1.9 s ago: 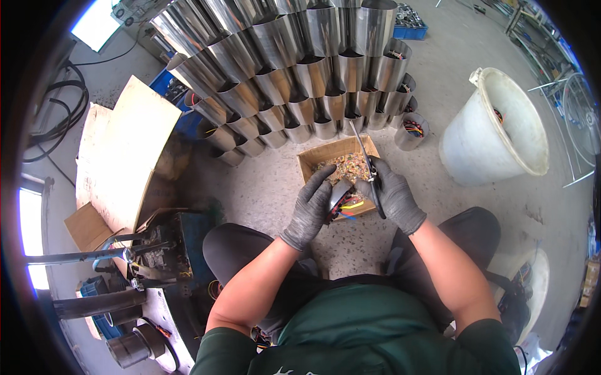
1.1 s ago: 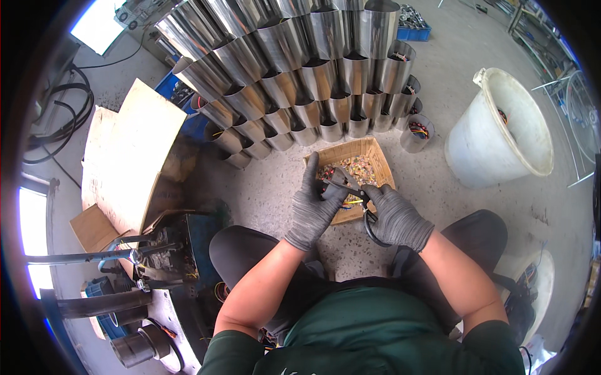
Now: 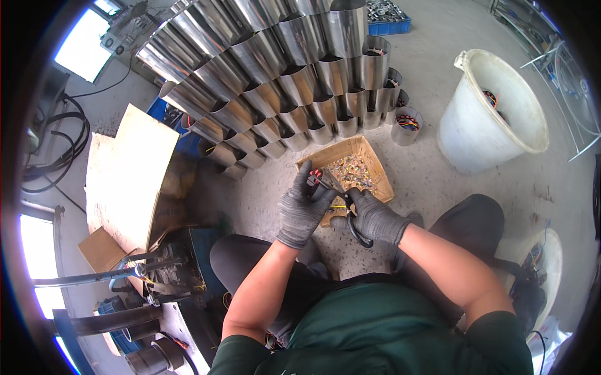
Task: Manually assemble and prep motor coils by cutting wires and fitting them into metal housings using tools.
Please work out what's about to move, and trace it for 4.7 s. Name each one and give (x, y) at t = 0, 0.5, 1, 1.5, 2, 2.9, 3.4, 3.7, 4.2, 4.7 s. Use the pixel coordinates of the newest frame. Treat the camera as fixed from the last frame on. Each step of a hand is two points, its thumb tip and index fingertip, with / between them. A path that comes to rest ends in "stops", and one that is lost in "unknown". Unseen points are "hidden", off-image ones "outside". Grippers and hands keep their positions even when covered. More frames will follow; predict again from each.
black-handled scissors: (346, 197) (358, 177) (343, 193) (348, 194) (349, 193) (352, 195) (358, 196) (359, 191) (356, 199) (361, 196)
left hand: (333, 193)/(306, 163) (311, 184)/(302, 165) (316, 184)/(293, 163) (324, 190)/(302, 164) (329, 197)/(298, 163) (330, 201)/(295, 163) (325, 200)/(292, 163) (322, 202)/(290, 166) (322, 198)/(287, 163) (326, 203)/(293, 164)
right hand: (335, 222)/(348, 198) (350, 196)/(360, 179) (339, 225)/(347, 190) (342, 225)/(353, 191) (348, 219)/(353, 190) (353, 215)/(354, 195) (361, 213)/(360, 197) (362, 213)/(364, 200) (362, 217)/(360, 205) (363, 215)/(361, 205)

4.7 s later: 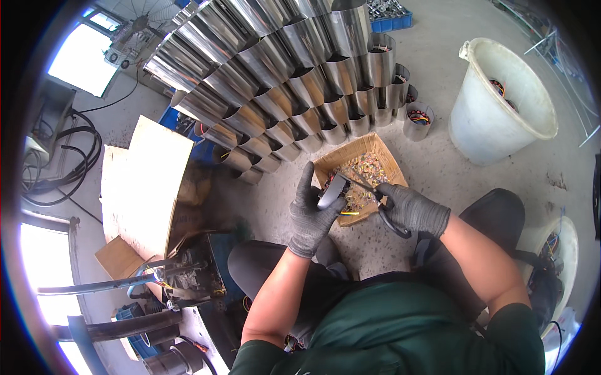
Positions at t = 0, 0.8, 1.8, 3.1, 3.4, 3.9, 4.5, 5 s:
black-handled scissors: (376, 193) (379, 192) (381, 174) (366, 177) (367, 177) (382, 173) (377, 171) (373, 177)
motor coil with colored wires: (333, 193) (335, 199) (344, 202) (348, 214) (348, 211) (337, 208) (204, 291) (207, 361)
left hand: (342, 202)/(307, 165) (309, 180)/(313, 166) (321, 184)/(322, 168) (327, 187)/(336, 175) (328, 188)/(335, 176) (307, 184)/(321, 169) (179, 277)/(193, 253) (193, 363)/(196, 359)
right hand: (379, 212)/(377, 202) (388, 213)/(382, 186) (368, 197)/(374, 172) (348, 191)/(354, 176) (352, 188)/(356, 180) (368, 186)/(371, 177) (371, 175)/(373, 169) (370, 186)/(370, 184)

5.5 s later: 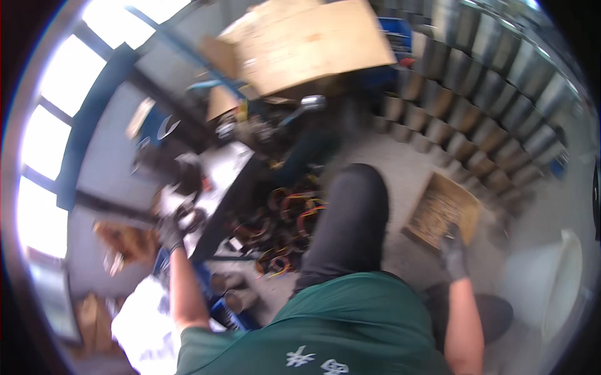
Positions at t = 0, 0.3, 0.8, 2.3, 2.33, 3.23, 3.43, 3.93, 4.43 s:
black-handled scissors: (452, 225) (449, 225) (459, 226) (573, 269) (571, 273) (534, 289) (535, 292) (548, 287) (561, 281)
left hand: (183, 221)/(174, 214) (170, 207)/(160, 203) (450, 218)/(448, 202) (454, 206)/(454, 203) (453, 209)/(453, 206) (419, 234)/(418, 226) (420, 234)/(419, 226) (410, 232)/(408, 222) (436, 240)/(438, 231)
right hand: (448, 236)/(451, 226) (446, 238)/(454, 222) (458, 239)/(468, 222) (568, 265)/(566, 269) (567, 272)/(566, 276) (533, 299)/(535, 289) (530, 302)/(535, 291) (523, 289)/(518, 291) (555, 291)/(557, 291)

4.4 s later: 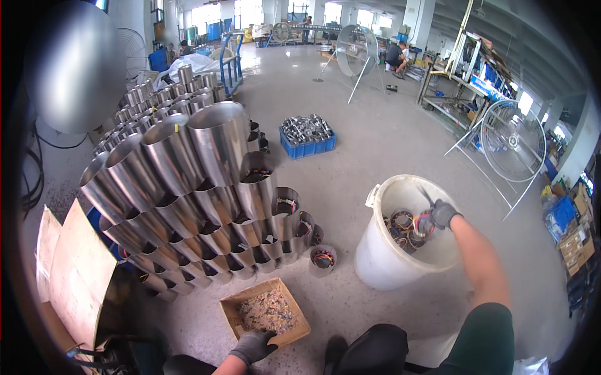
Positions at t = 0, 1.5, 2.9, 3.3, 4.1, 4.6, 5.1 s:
black-handled scissors: (432, 203) (298, 319) (278, 330) (276, 329) (274, 343) (267, 344) (281, 335)
motor coil with colored wires: (424, 225) (273, 339) (253, 352) (257, 356) (255, 351) (250, 348) (258, 351)
left hand: (278, 345)/(275, 335) (257, 333)/(252, 326) (245, 332)/(249, 340) (252, 336)/(256, 340) (248, 330)/(250, 333) (245, 330)/(248, 329) (254, 333)/(255, 328)
right hand: (436, 216)/(438, 211) (285, 331)/(292, 318) (270, 337)/(270, 335) (277, 342)/(275, 340) (273, 346)/(271, 348) (266, 351)/(265, 359) (277, 346)/(275, 348)

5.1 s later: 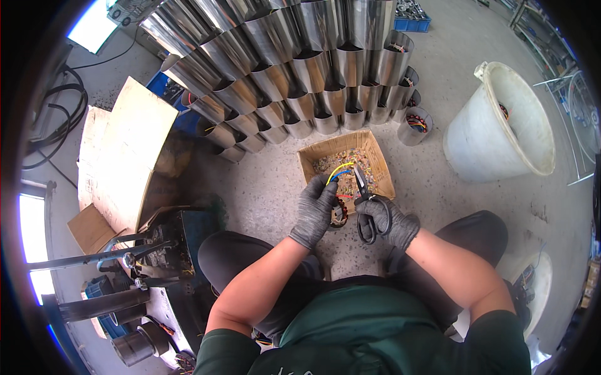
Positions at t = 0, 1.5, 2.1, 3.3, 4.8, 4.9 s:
black-handled scissors: (364, 193) (377, 183) (378, 184) (414, 134) (385, 182) (392, 186)
motor coil with colored wires: (334, 212) (308, 209) (168, 318) (220, 307) hidden hidden
left hand: (335, 185)/(336, 181) (299, 169)/(308, 170) (152, 309)/(147, 293) (226, 303)/(217, 299) (151, 374)/(147, 368) (165, 368)/(157, 362)
right hand: (358, 207)/(354, 210) (373, 193)/(380, 186) (379, 195)/(380, 187) (407, 151)/(411, 143) (357, 195)/(363, 186) (361, 205)/(363, 195)

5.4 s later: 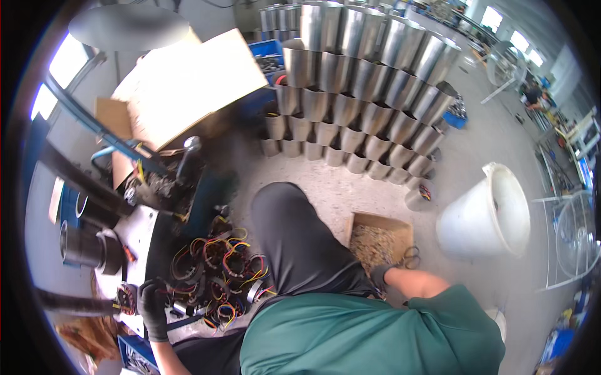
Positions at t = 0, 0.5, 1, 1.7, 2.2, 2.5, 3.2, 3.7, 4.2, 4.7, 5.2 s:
motor coil with colored wires: (128, 299) (128, 299) (128, 299) (129, 294) (118, 274) (121, 257) (122, 256) (122, 256) (117, 252) (124, 259) (120, 257)
orange-handled screwdriver: (130, 254) (130, 254) (130, 254) (145, 258) (146, 240) (143, 245) (118, 171) (66, 117) (79, 150) (145, 243) (139, 246)
left hand: (160, 287)/(158, 282) (133, 307)/(132, 305) (132, 308)/(130, 308) (133, 297)/(128, 297) (128, 276)/(116, 272) (130, 260)/(118, 252) (128, 261)/(116, 252) (132, 267)/(120, 256) (125, 258)/(112, 248) (134, 262)/(120, 252) (131, 259)/(118, 249)
right hand: (380, 288)/(381, 282) (337, 176)/(339, 169) (172, 251)/(164, 246) (148, 258)/(140, 254) (149, 245)/(148, 239) (149, 252)/(147, 246) (108, 180)/(106, 158) (62, 151)/(58, 127) (102, 200)/(92, 184) (142, 245)/(147, 244) (141, 250)/(142, 247)

